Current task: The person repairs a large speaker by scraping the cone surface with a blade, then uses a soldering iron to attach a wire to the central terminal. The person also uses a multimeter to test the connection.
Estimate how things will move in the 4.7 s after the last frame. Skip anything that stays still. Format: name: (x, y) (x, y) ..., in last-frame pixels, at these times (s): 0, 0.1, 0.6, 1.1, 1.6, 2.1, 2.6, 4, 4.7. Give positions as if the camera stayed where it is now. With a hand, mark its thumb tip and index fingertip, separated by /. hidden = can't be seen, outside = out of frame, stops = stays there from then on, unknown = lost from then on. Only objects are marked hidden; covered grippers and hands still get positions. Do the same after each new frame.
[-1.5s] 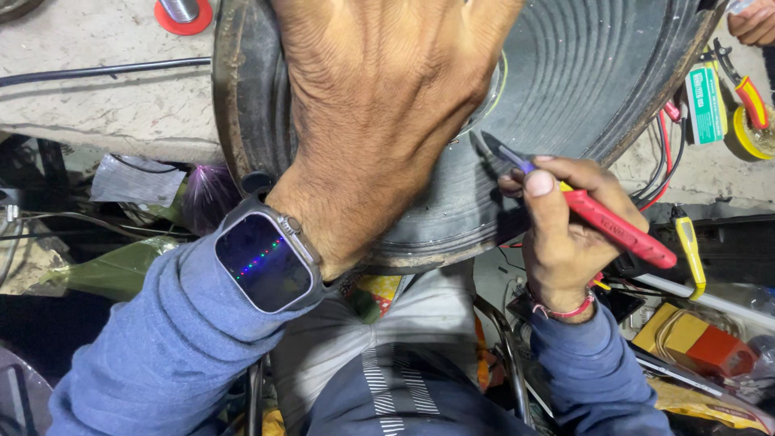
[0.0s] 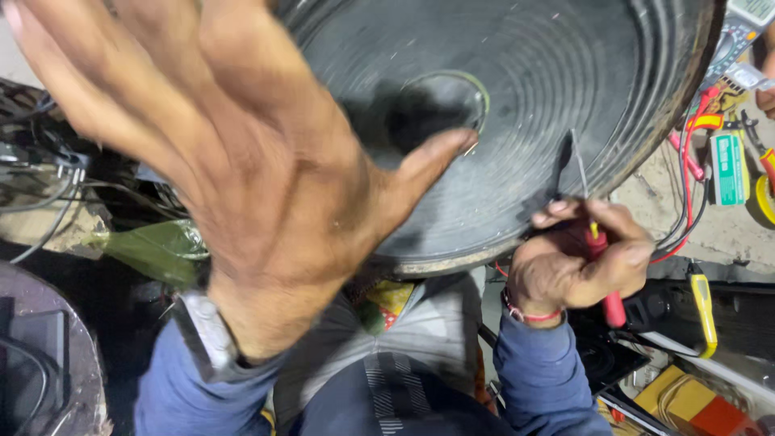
red-handled scalpel: (596, 233) (604, 210) (623, 229) (555, 188) (546, 180) (553, 195) (544, 201) (530, 215) (536, 215)
large grey speaker: (454, 91) (454, 91) (441, 66) (416, 66) (401, 81) (424, 82) (431, 89) (421, 84) (430, 86)
left hand: (438, 159)/(300, 1) (429, 151)/outside (595, 191)/(612, 171) (486, 3)/outside (396, 40)/outside (400, 51)/outside (457, 71)/(490, 11) (361, 56)/outside (392, 53)/outside
right hand: (651, 254)/(603, 205) (659, 248)/(607, 198) (609, 232)/(603, 198) (526, 173)/(551, 168) (511, 165)/(532, 161) (518, 164)/(530, 164) (509, 162)/(522, 167) (508, 180)/(515, 180) (527, 198)/(524, 176)

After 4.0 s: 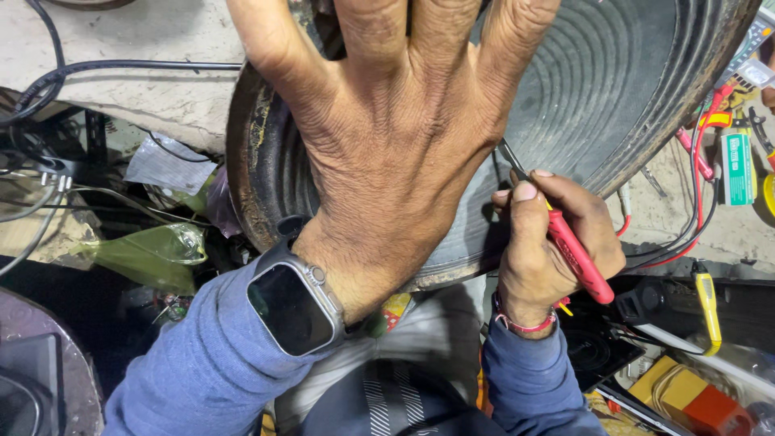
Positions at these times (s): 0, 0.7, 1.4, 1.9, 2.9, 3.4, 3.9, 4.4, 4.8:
red-handled scalpel: (553, 220) (563, 221) (553, 197) (547, 202) (533, 206) (503, 217) (502, 217) (511, 214) (513, 208)
large grey speaker: (470, 87) (478, 89) (464, 93) (457, 90) (460, 94) (468, 95) stops
left hand: (403, 55)/outside (435, 54)/outside (436, 17)/outside (426, 38)/outside (481, 42)/outside (419, 89)/(449, 36) (450, 44)/outside (440, 61)/(448, 6) (421, 89)/(434, 48)
right hand: (532, 185)/(538, 185) (556, 203)/(550, 181) (562, 224)/(583, 195) (542, 211)/(559, 188) (542, 211)/(551, 166) (503, 228)/(506, 184) (501, 226)/(504, 185) (509, 220)/(508, 182) (512, 215)/(511, 177)

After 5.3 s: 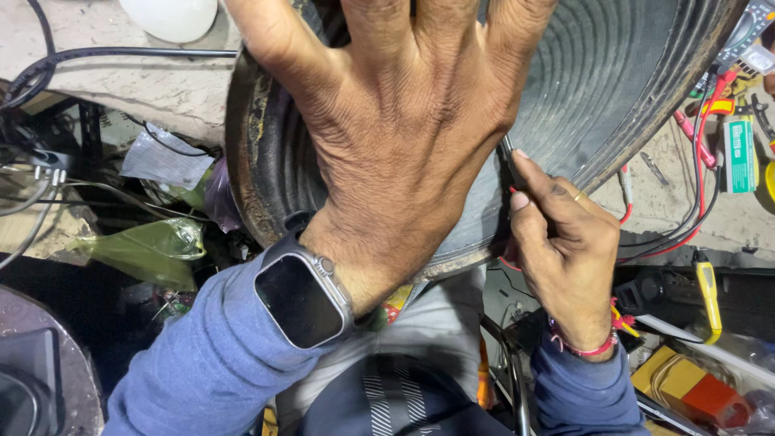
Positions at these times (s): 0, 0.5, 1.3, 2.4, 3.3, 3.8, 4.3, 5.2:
red-handled scalpel: (518, 190) (541, 189) (509, 192) (504, 203) (559, 168) (552, 171) (542, 176) (555, 175)
left hand: (489, 84)/(549, 17) (391, 82)/outside (435, 48)/outside (404, 25)/outside (399, 10)/outside (410, 36)/outside (399, 37)/outside (413, 26)/outside
right hand: (522, 196)/(519, 156) (537, 194)/(524, 152) (511, 199)/(503, 160) (505, 205)/(508, 167) (559, 185)/(551, 154) (539, 187)/(536, 159) (529, 191)/(527, 163) (541, 192)/(546, 161)

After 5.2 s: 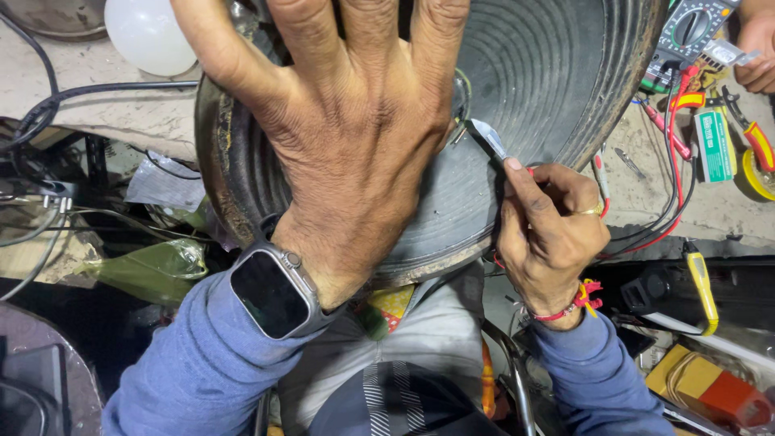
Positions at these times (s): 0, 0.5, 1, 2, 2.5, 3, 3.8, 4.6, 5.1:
red-handled scalpel: (523, 173) (521, 176) (533, 168) (525, 155) (521, 138) (528, 119) (539, 125) (581, 127) (558, 157)
left hand: (366, 51)/outside (365, 50)/outside (361, 53)/outside (340, 51)/(375, 1) (356, 49)/(376, 16) (352, 46)/(374, 5) (364, 70)/outside (374, 62)/outside (396, 76)/outside
right hand: (514, 190)/(512, 161) (508, 190)/(504, 167) (525, 178)/(523, 157) (530, 162)/(522, 152) (532, 158)/(520, 133) (527, 128)/(539, 108) (527, 131)/(548, 118) (551, 134)/(564, 116) (542, 161)/(552, 139)

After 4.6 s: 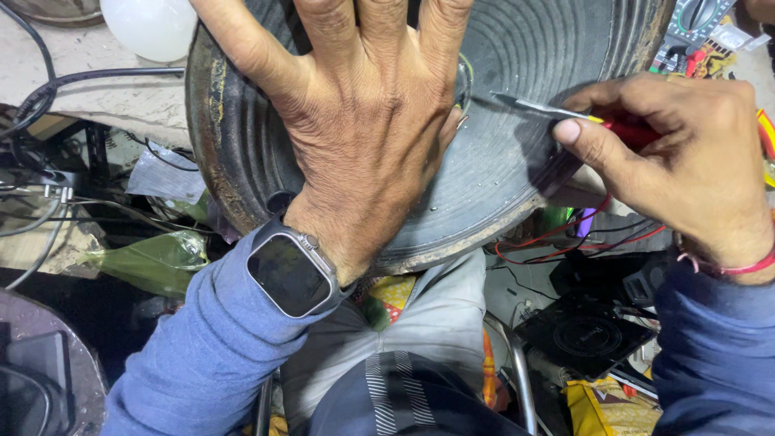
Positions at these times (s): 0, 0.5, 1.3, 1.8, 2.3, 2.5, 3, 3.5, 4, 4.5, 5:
red-handled scalpel: (593, 121) (569, 151) (535, 159) (534, 159) (535, 156) (535, 155) (541, 145) (537, 145) (551, 131) (548, 148) (544, 141)
left hand: (386, 49)/outside (409, 64)/outside (396, 47)/outside (393, 45)/outside (392, 56)/outside (387, 53)/outside (382, 59)/outside (381, 55)/outside (379, 56)/outside (380, 68)/outside (385, 70)/outside
right hand: (563, 128)/(576, 110) (552, 155)/(563, 133) (524, 164)/(525, 143) (532, 173)/(533, 152) (529, 165)/(525, 144) (525, 167)/(525, 144) (535, 152)/(539, 132) (526, 147)/(522, 131) (541, 138)/(540, 122) (541, 156)/(539, 139) (539, 154)/(536, 130)

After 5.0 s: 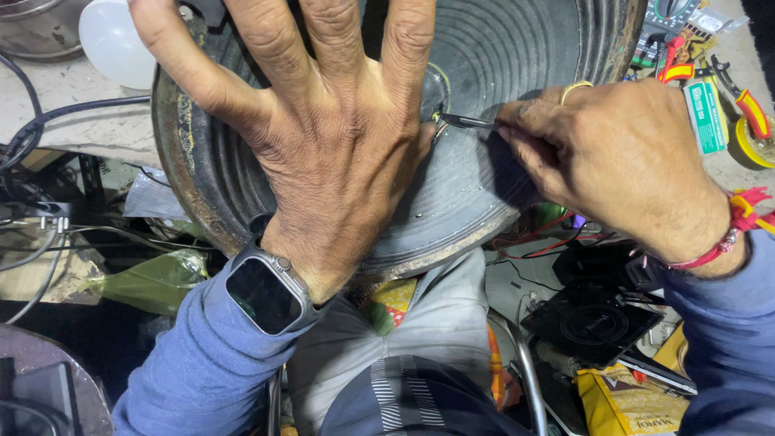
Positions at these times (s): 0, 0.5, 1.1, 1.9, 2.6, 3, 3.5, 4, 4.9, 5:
red-handled scalpel: (513, 128) (507, 138) (514, 135) (513, 131) (515, 136) (517, 145) (513, 144) (512, 142) (509, 152) (510, 154)
left hand: (345, 69)/outside (340, 69)/outside (334, 63)/outside (334, 63)/outside (331, 64)/outside (340, 66)/outside (337, 47)/outside (347, 51)/outside (355, 48)/outside (339, 53)/outside
right hand: (510, 142)/(505, 119) (492, 141)/(493, 126) (504, 132)/(504, 122) (504, 140)/(507, 125) (507, 140)/(513, 130) (509, 149)/(516, 134) (506, 146)/(513, 135) (504, 144)/(511, 133) (500, 153)/(508, 142) (501, 158)/(509, 146)

